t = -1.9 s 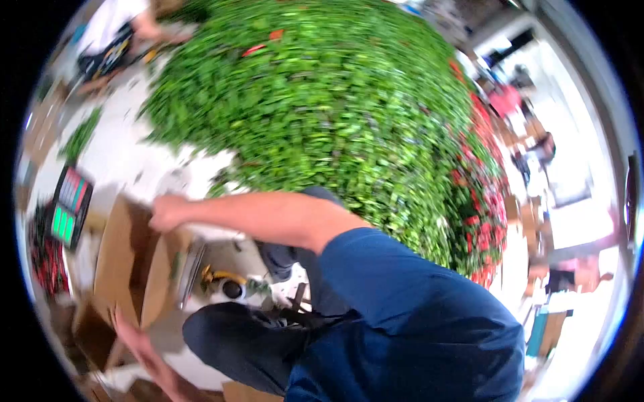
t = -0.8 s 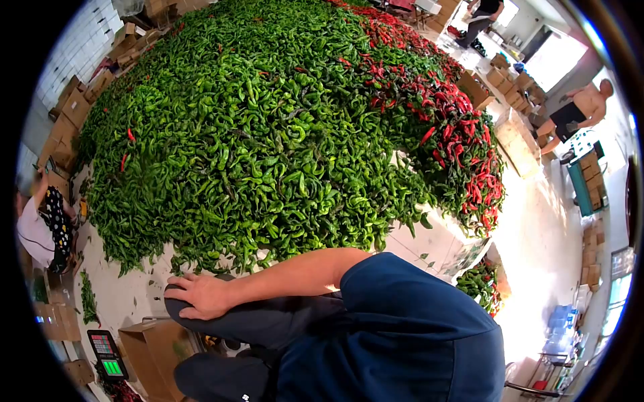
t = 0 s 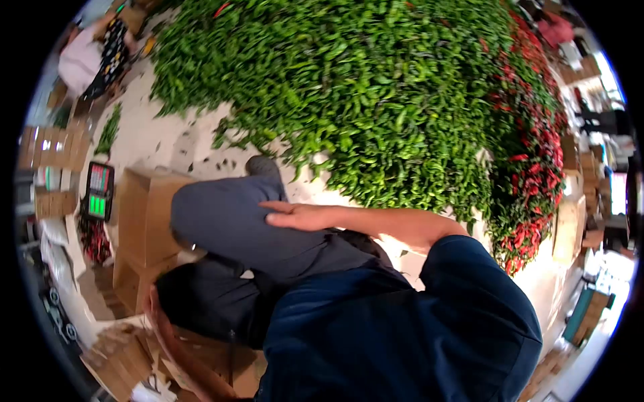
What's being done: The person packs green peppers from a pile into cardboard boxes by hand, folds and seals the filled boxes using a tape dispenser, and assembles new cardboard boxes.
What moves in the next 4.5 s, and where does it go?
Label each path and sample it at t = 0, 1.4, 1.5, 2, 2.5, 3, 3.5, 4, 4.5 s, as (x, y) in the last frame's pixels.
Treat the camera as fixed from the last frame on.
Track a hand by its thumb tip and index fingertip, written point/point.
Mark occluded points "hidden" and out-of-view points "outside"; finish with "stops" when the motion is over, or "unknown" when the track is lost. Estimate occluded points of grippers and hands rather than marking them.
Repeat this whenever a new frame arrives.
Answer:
bunch of green peppers: hidden hidden hidden hidden (353, 81) (356, 88) (352, 93) (319, 57) (91, 158)
left hand: (150, 289)/(156, 282) (179, 226)/(178, 219) (193, 197)/(195, 191) (344, 84)/(325, 83) (346, 75)/(323, 94) (356, 86)/(335, 97) (350, 82)/(353, 91) (309, 48)/(323, 50) (83, 160)/(90, 140)
right hand: (267, 219)/(264, 207) (375, 156)/(393, 142) (385, 142)/(408, 126) (373, 96)/(390, 69) (356, 92)/(368, 63) (359, 102)/(362, 73) (358, 104)/(350, 78) (327, 69)/(313, 38) (100, 154)/(72, 152)

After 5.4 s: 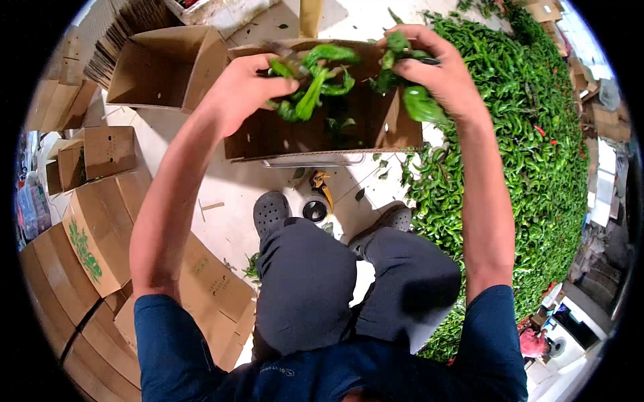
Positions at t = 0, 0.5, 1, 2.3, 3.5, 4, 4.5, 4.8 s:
bunch of green peppers: (357, 78) (417, 69) (383, 80) hidden hidden hidden hidden hidden
dark green pepper: hidden hidden (406, 85) (381, 99) hidden hidden hidden hidden
left hand: (299, 85)/(297, 75) (198, 89)/(202, 68) (192, 112)/(198, 87) (378, 107)/(389, 104) (193, 33)/(225, 41) (429, 254)/(425, 227) (503, 160)/(494, 136) (506, 144)/(496, 122)
right hand: (397, 67)/(388, 36) (438, 57)/(420, 8) (382, 95)/(372, 51) (409, 262)/(410, 259) (382, 280)/(387, 275) (421, 267)/(434, 263) (508, 192)/(531, 184) (503, 171)/(521, 164)

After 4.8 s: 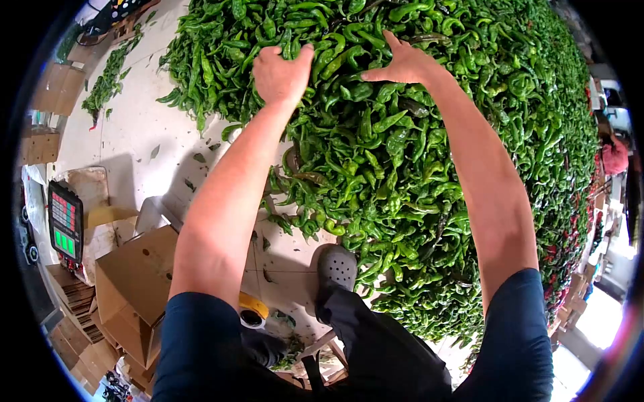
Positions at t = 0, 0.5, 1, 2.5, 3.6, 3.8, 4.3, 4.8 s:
bunch of green peppers: (342, 55) (338, 61) (308, 92) hidden hidden hidden hidden hidden
left hand: (315, 55)/(277, 52) (335, 75)/(289, 49) (337, 125)/(315, 82) (112, 327)/(108, 318) (172, 369)/(167, 357) (236, 326)/(237, 320) (254, 264)/(250, 258) (295, 172)/(290, 147)
right hand: (369, 81)/(387, 33) (362, 87)/(374, 34) (344, 132)/(350, 70) (105, 331)/(96, 312) (253, 244)/(255, 230) (266, 253)/(257, 246) (290, 254)/(287, 242) (378, 211)/(408, 186)

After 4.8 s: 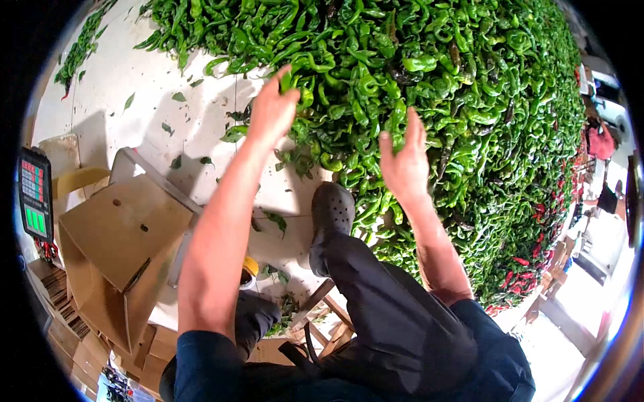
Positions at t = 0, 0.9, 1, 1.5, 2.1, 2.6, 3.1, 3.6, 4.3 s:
bunch of green peppers: (347, 106) (371, 89) (371, 91) (415, 141) hidden (82, 326) (89, 328) hidden hidden
left hand: (294, 93)/(287, 70) (371, 101)/(348, 69) (372, 104)/(353, 73) (431, 181)/(439, 148) unknown
right hand: (387, 133)/(418, 109) (372, 110)/(393, 94) (376, 107)/(392, 94) (440, 168)/(431, 142) unknown

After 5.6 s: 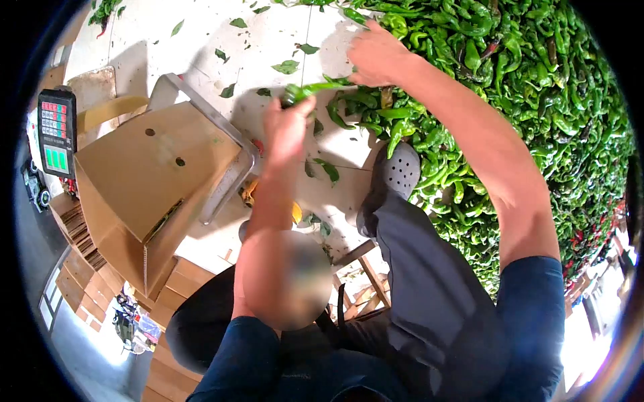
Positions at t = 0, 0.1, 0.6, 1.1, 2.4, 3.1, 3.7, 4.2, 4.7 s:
bunch of green peppers: hidden hidden hidden (453, 109) (507, 162) hidden (120, 264) (121, 258) hidden
left hand: (311, 93)/(300, 87) (334, 101)/(325, 100) (431, 144)/(430, 109) (460, 89)/(424, 58) (516, 221)/(536, 177) unknown
right hand: (360, 78)/(361, 58) (380, 92)/(385, 74) (445, 161)/(462, 140) (443, 134)/(486, 127) (501, 192)/(505, 168) outside/(591, 336) (126, 274)/(102, 259) (355, 112)/(382, 65) (405, 188)/(445, 153)

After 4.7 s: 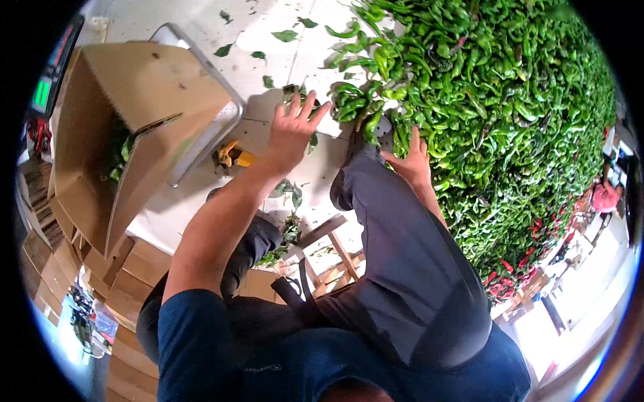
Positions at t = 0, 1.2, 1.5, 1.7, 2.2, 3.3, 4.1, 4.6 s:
bunch of green peppers: (367, 55) (367, 55) (367, 55) (367, 55) (379, 54) (382, 75) (33, 219) (58, 215)
left hand: (303, 128)/(327, 102) (288, 109)/(283, 89) (326, 140)/(322, 125) (339, 140)/(326, 129) (348, 40)/(346, 30) (386, 102)/(360, 53) (59, 249)/(31, 202) (86, 261)/(69, 233)
right hand: (382, 154)/(419, 127) (357, 116)/(352, 87) (359, 122)/(360, 92) (362, 122)/(364, 94) (398, 81)/(415, 69) (388, 113)/(389, 77) unknown

